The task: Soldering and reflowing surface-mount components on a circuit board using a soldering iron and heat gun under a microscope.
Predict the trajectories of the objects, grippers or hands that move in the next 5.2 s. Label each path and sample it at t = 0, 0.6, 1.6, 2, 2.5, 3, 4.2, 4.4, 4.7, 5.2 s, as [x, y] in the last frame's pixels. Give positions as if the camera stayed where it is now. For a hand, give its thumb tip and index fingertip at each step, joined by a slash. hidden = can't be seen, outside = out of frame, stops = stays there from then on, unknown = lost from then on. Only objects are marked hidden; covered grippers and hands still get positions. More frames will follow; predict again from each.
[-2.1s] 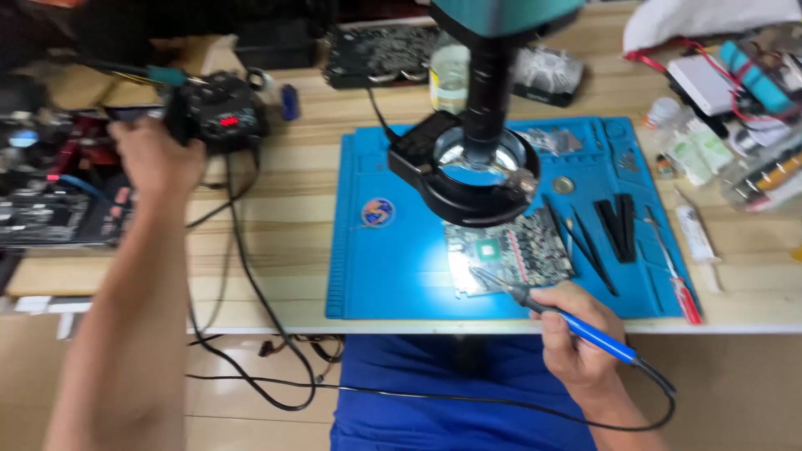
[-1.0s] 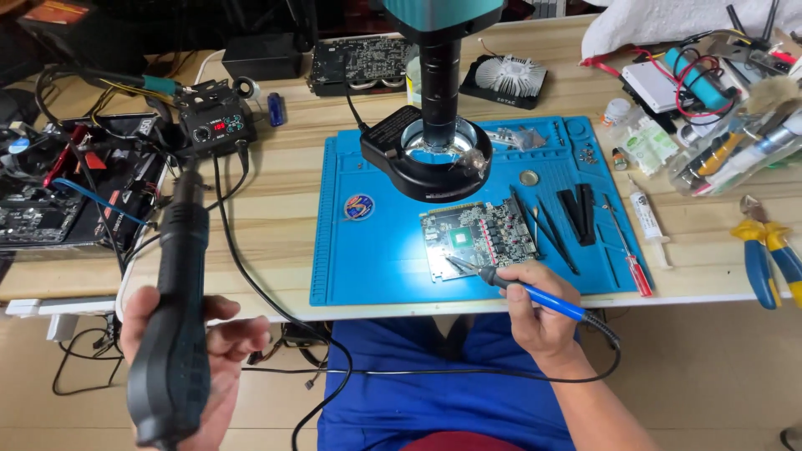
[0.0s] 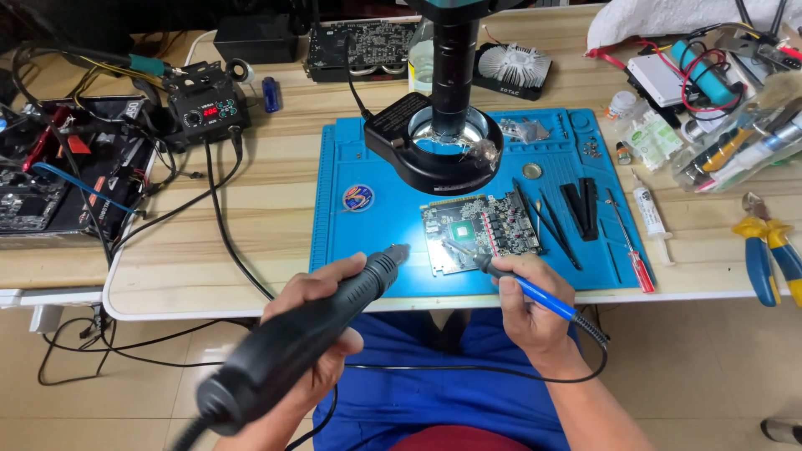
black hot air gun: [301, 330] [301, 313] [321, 300] [324, 299] [325, 297] [321, 299] [326, 299] [326, 299] [328, 301] [336, 286]
left hand: [358, 338]/[335, 291] [366, 292]/[355, 252] [385, 295]/[358, 252] [388, 291]/[361, 250] [386, 291]/[361, 248] [385, 292]/[357, 250] [390, 291]/[363, 251] [392, 288]/[362, 248] [396, 290]/[364, 253] [393, 292]/[370, 248]
right hand: [506, 278]/[496, 262] [504, 276]/[493, 262] [510, 282]/[498, 267] [505, 283]/[495, 268] [503, 285]/[491, 270] [511, 285]/[499, 271] [499, 285]/[490, 270] [500, 286]/[491, 271] [494, 290]/[487, 276] [497, 286]/[485, 277]

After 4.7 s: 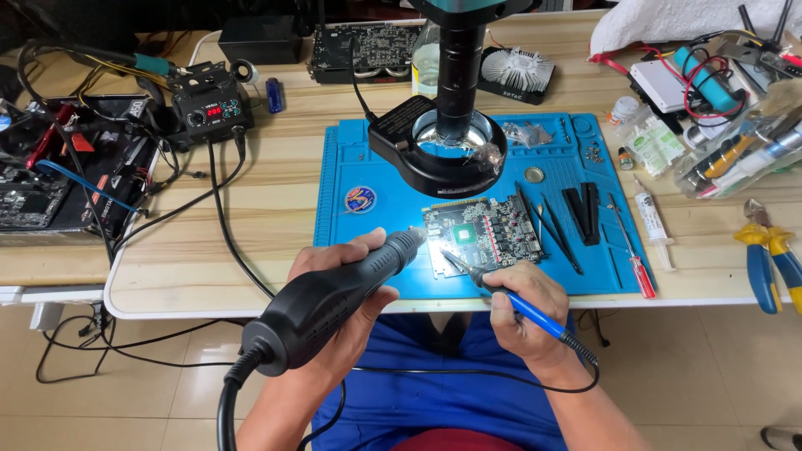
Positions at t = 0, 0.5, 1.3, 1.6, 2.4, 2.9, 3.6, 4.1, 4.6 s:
black hot air gun: [330, 301] [338, 286] [350, 274] [353, 265] [354, 254] [356, 252] [353, 248] stops
left hand: [398, 291]/[366, 253] [395, 293]/[372, 248] [409, 277]/[395, 247] [409, 270]/[399, 246] [408, 261]/[395, 240] [406, 259]/[397, 243] [408, 259]/[396, 236] [413, 257]/[405, 243] [412, 255]/[404, 239]

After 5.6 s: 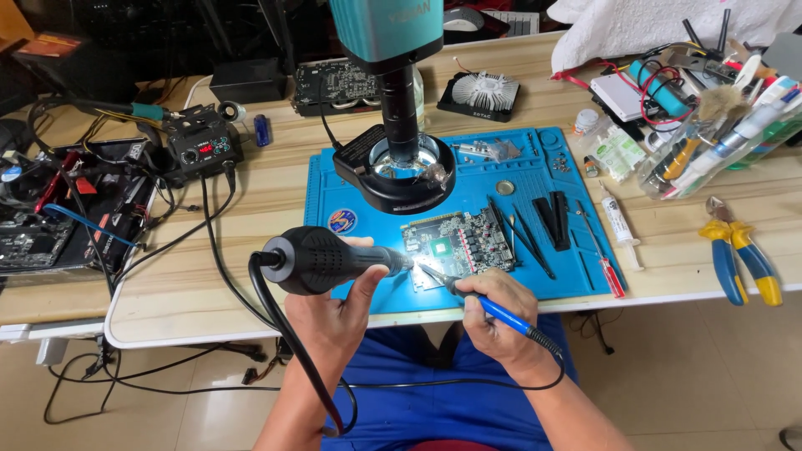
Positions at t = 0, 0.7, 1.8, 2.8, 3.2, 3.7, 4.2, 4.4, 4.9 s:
left hand: [390, 260]/[365, 242] [375, 269]/[364, 251] stops

